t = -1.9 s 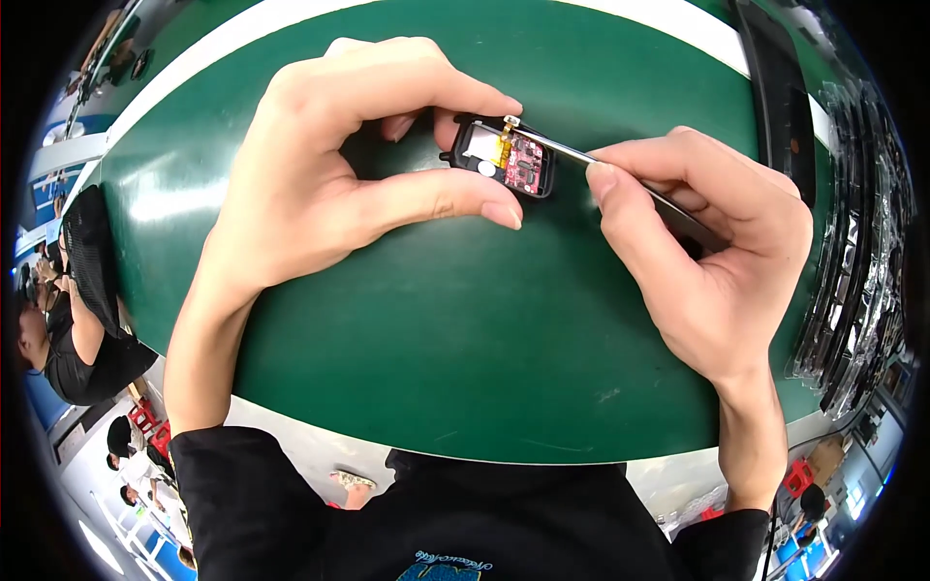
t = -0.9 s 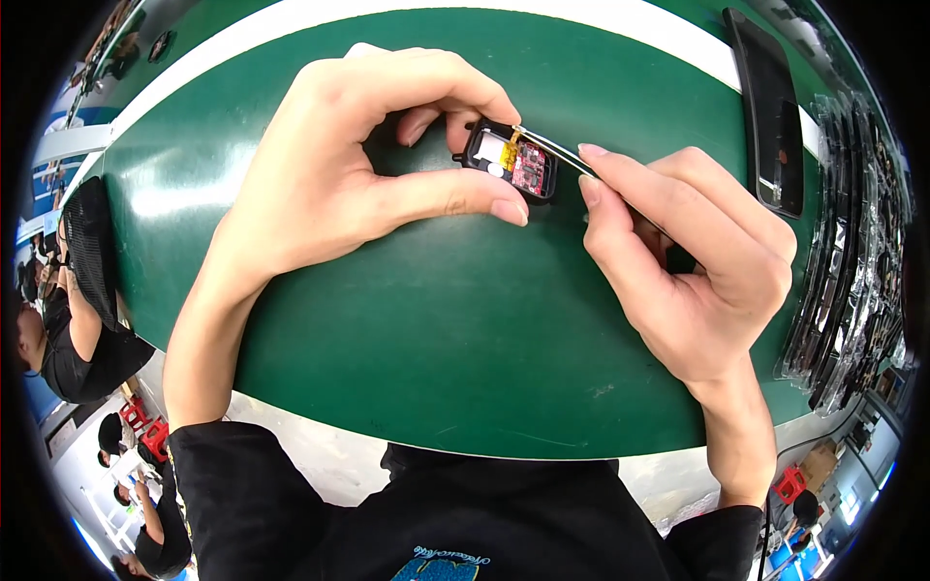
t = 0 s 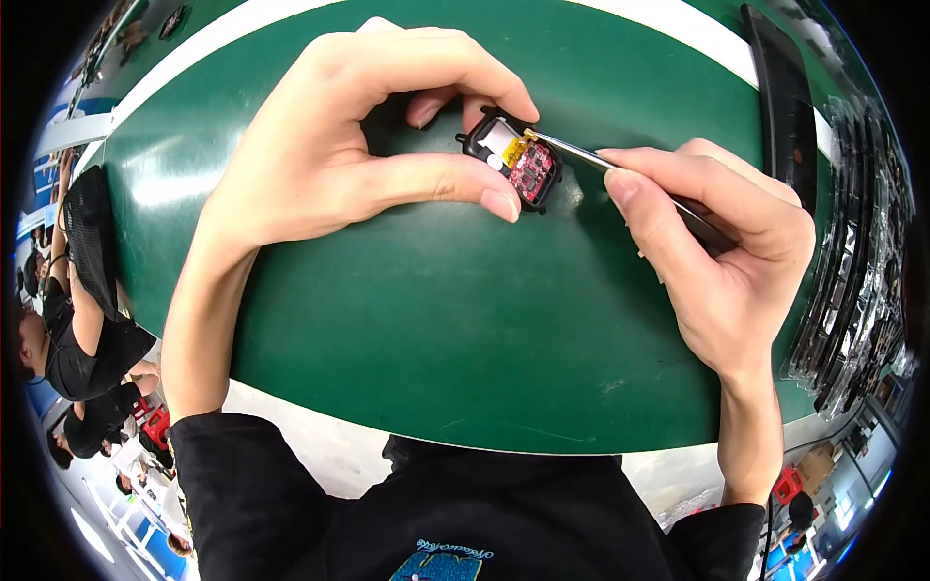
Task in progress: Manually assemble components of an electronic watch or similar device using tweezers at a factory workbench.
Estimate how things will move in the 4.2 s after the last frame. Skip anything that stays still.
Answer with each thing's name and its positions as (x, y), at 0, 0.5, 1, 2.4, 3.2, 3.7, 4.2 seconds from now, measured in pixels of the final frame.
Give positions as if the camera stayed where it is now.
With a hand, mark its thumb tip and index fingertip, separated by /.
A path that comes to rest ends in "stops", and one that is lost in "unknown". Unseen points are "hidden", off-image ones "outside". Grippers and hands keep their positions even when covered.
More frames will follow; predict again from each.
open black watch case with red circuit board: (513, 158) (517, 152) (521, 145) (523, 142) (526, 150) (521, 152) (517, 161)
left hand: (477, 228)/(513, 116) (475, 216)/(508, 107) (472, 206)/(511, 103) (479, 197)/(515, 106) (486, 205)/(522, 111) (477, 207)/(519, 110) (468, 228)/(510, 114)

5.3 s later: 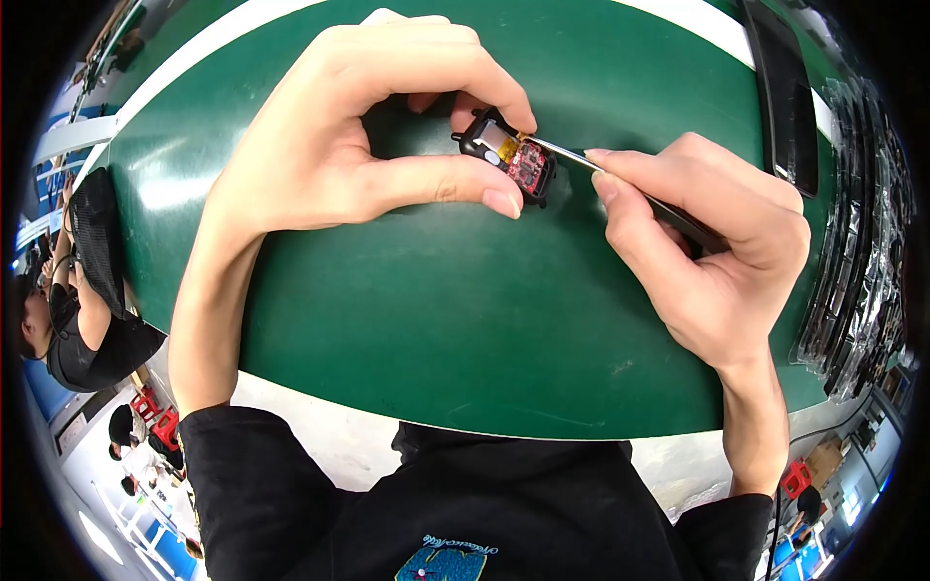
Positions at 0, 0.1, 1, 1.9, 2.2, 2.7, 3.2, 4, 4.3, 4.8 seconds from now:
metal tweezers: (625, 183) (625, 184) (591, 165) hidden hidden (735, 168) (667, 208) stops
open black watch case with red circuit board: (509, 155) (508, 157) (529, 161) (889, 191) stops
open black watch case with red circuit board: hidden hidden outside outside (564, 152) (570, 159) (569, 184) (572, 179) (573, 178) (563, 189)
left hand: (483, 222)/(513, 126) (483, 221)/(514, 127) (474, 202)/(549, 103) outside (535, 191)/(603, 116) (557, 211)/(615, 93) (536, 240)/(581, 150) (529, 241)/(568, 131) (531, 234)/(562, 132) (521, 269)/(563, 144)
right hand: (616, 189)/(599, 160) (614, 191)/(596, 162) (531, 204)/(567, 131) (886, 195)/(897, 205) unknown

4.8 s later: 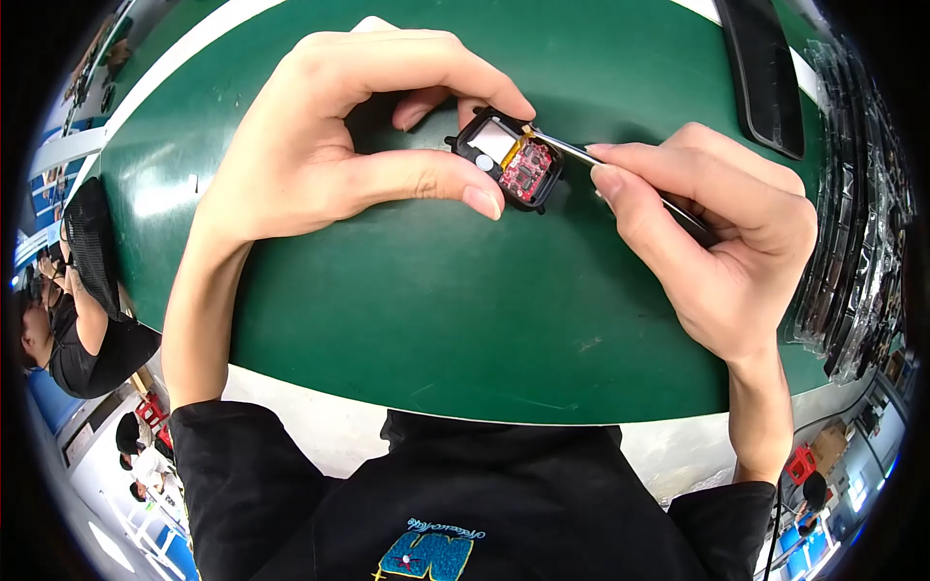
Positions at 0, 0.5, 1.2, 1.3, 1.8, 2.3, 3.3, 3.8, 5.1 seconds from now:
metal tweezers: (625, 176) (622, 181) (622, 187) (624, 188) (632, 191) (637, 127) (616, 124) (638, 126) (649, 101)
open black watch case with red circuit board: (509, 158) (506, 162) (507, 164) (510, 165) (507, 161) (488, 162) (890, 215) stops
open black watch case with red circuit board: hidden hidden hidden hidden hidden (97, 78) (97, 78) (97, 78) (469, 117)
left hand: (472, 243)/(510, 113) (475, 234)/(509, 119) (475, 230)/(501, 128) (475, 226)/(504, 128) (475, 226)/(513, 121) (469, 204)/(495, 119) (867, 202)/(891, 206) (781, 89)/(805, 47) (505, 170)/(519, 56)
right hand: (618, 184)/(600, 153) (611, 186)/(595, 158) (612, 188)/(599, 160) (613, 187)/(598, 162) (619, 182)/(607, 155) (621, 122)/(614, 95) (609, 126)/(594, 104) (619, 119)/(614, 97) (641, 108)/(636, 92)

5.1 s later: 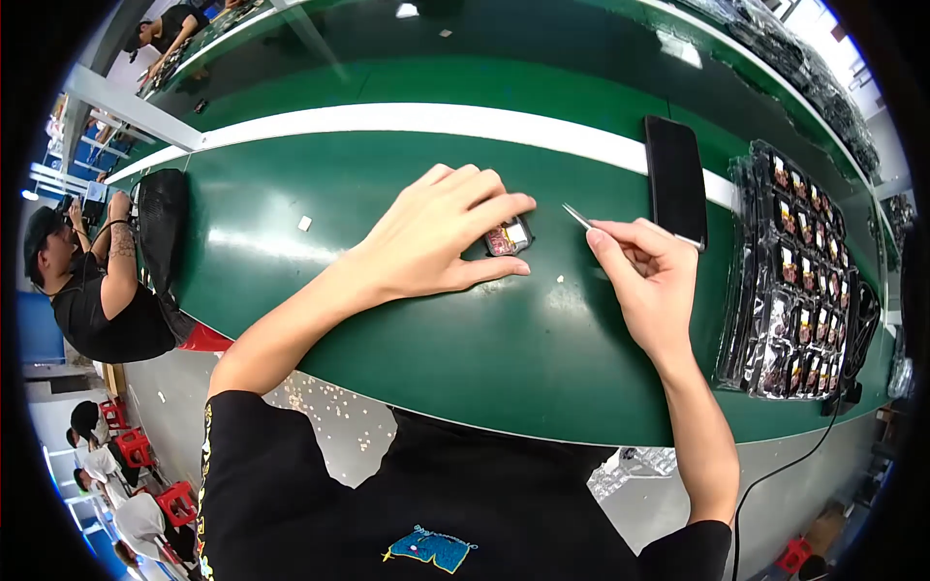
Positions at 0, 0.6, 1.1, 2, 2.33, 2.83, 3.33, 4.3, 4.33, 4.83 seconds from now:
metal tweezers: (599, 234) (597, 243) (575, 278) (571, 270) (568, 276) stops
open black watch case with red circuit board: (506, 237) (505, 246) (506, 265) (508, 259) (507, 259) (503, 265) stops
left hand: (513, 271)/(530, 206) (483, 283)/(521, 220) (489, 298)/(515, 242) (488, 302)/(514, 233) (487, 298)/(510, 234) (476, 302)/(500, 237) (481, 303)/(502, 242) stops
right hand: (593, 238)/(592, 229) (592, 244)/(590, 232) (574, 279)/(567, 273) (571, 275)/(566, 257) (564, 280)/(558, 253) (562, 280)/(553, 263) unknown

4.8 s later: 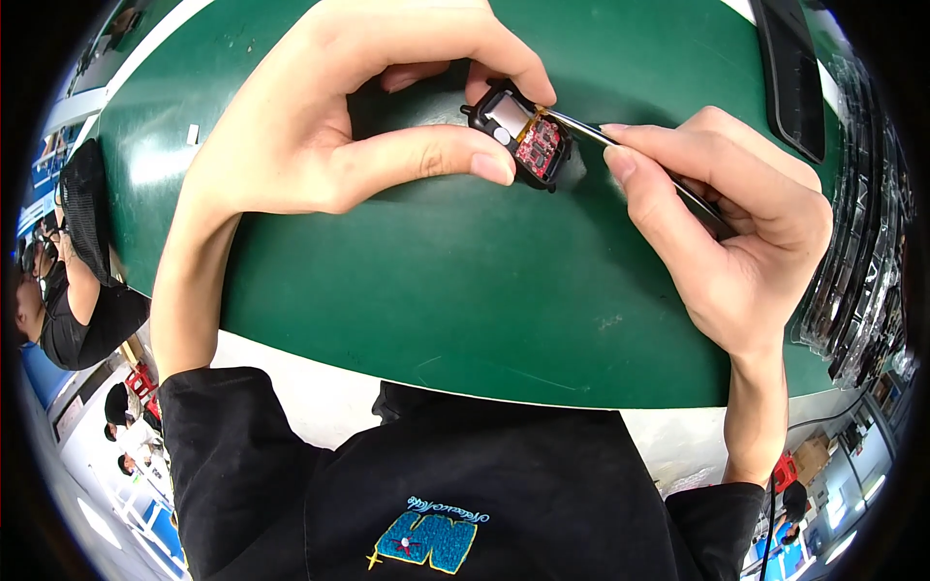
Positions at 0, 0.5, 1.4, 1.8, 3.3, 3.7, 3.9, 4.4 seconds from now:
metal tweezers: (639, 160) (636, 164) (692, 134) (670, 104) (683, 101) (685, 114) (704, 114) (702, 95)
open black watch case with red circuit board: (519, 137) (518, 136) (516, 132) (503, 115) (882, 306) stops
open black watch case with red circuit board: hidden hidden hidden hidden hidden outside outside (518, 58)
left hand: (478, 200)/(517, 89) (480, 196)/(513, 91) (462, 186)/(526, 84) (478, 171)/(519, 71) outside outside unknown
right hand: (630, 168)/(617, 135) (623, 165)/(611, 134) (671, 132)/(668, 104) (659, 100)/(654, 76) (665, 94)/(664, 76) (668, 109)/(667, 91) (679, 101)/(672, 83) (691, 96)/(681, 73)

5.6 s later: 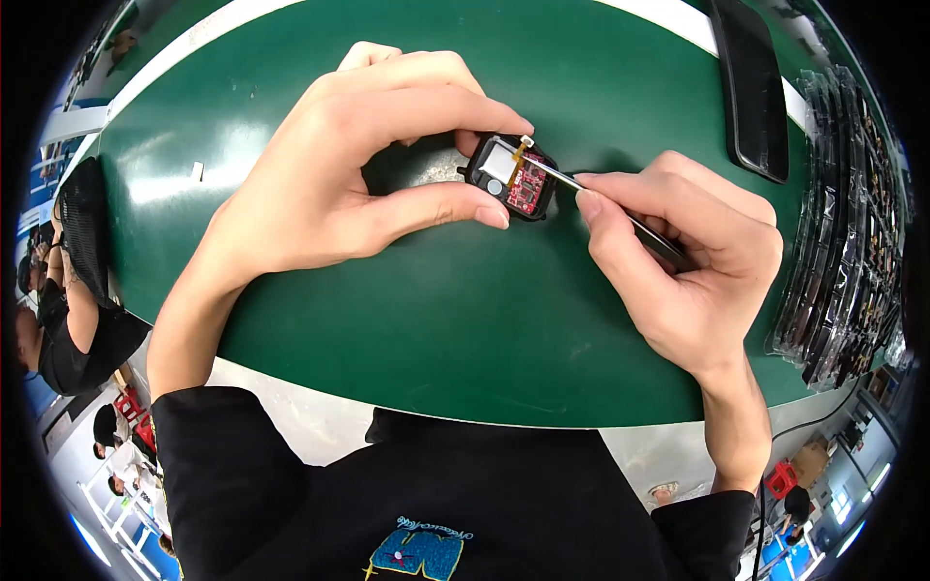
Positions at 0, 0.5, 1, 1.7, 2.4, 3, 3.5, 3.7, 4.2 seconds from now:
metal tweezers: (603, 202) (614, 200) (602, 196) (602, 202) (602, 203) (603, 207) (640, 182) (649, 163) hidden
open black watch case with red circuit board: (511, 176) (516, 175) (512, 169) (497, 179) (497, 182) (496, 187) (491, 183) (489, 181) (762, 285)
left hand: (473, 229)/(517, 131) (474, 235)/(514, 133) (469, 225)/(502, 127) (459, 242)/(492, 131) (462, 235)/(493, 138) (467, 235)/(503, 149) (450, 222)/(505, 143) (459, 225)/(512, 145) (700, 338)/(816, 242)
right hand: (601, 202)/(591, 183) (605, 198)/(598, 177) (593, 196)/(590, 157) (595, 205)/(581, 178) (591, 207)/(581, 180) (592, 212)/(582, 188) (628, 184)/(625, 156) (632, 158)/(628, 129) (635, 176)/(623, 143)

